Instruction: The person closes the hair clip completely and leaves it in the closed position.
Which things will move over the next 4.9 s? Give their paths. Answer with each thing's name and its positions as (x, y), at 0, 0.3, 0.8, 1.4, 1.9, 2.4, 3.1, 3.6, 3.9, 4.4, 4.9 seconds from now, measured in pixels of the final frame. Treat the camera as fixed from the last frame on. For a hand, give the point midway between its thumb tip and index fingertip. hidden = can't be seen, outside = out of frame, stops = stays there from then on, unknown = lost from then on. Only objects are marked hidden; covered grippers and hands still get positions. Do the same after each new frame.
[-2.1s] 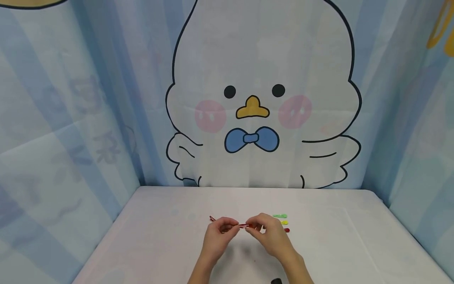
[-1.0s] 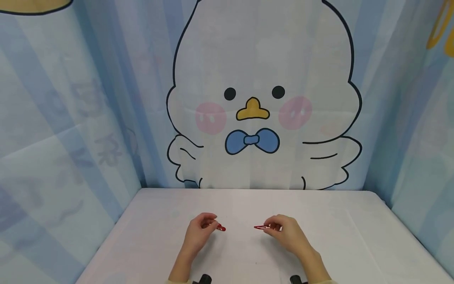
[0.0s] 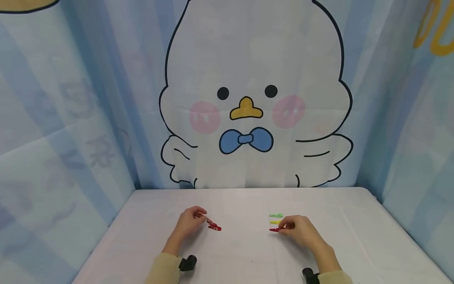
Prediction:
red snap hair clip: (211, 222) (211, 222) (211, 222) (211, 217) (215, 212) (225, 215) (234, 220) (238, 224) stops
left hand: (207, 214) (209, 217) (209, 218) (209, 215) (212, 211) (221, 213) (229, 217) (234, 220) (236, 224) stops
right hand: (280, 228) (282, 232) (282, 235) (283, 229) (279, 222) (269, 219) (252, 216) (242, 222) (243, 225) stops

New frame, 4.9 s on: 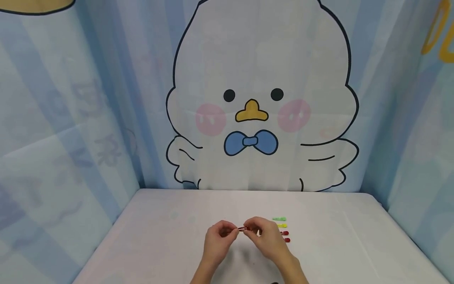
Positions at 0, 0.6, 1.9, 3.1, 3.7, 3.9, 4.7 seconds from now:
red snap hair clip: (242, 229) (243, 227) (260, 213) (261, 217) stops
red snap hair clip: (217, 228) (217, 228) (217, 228) (217, 228) (219, 225) (224, 227) (237, 232)
left hand: (239, 227) (238, 226) (212, 222) (213, 226) (216, 225) (220, 226) (233, 229)
right hand: (246, 228) (248, 227) (264, 213) (265, 215) (259, 219) (250, 224) (242, 230)

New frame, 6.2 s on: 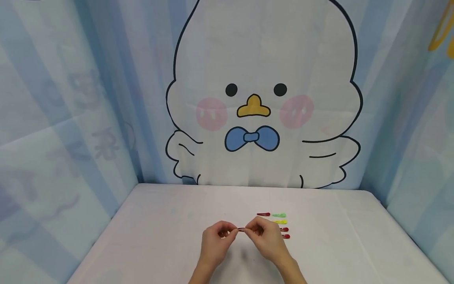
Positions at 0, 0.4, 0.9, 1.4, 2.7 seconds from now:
red snap hair clip: (241, 230) (241, 229) (242, 230) (242, 229) (262, 219)
left hand: (238, 228) (238, 228) (238, 227) (237, 228) (219, 224)
right hand: (247, 229) (245, 228) (246, 230) (247, 230) (265, 219)

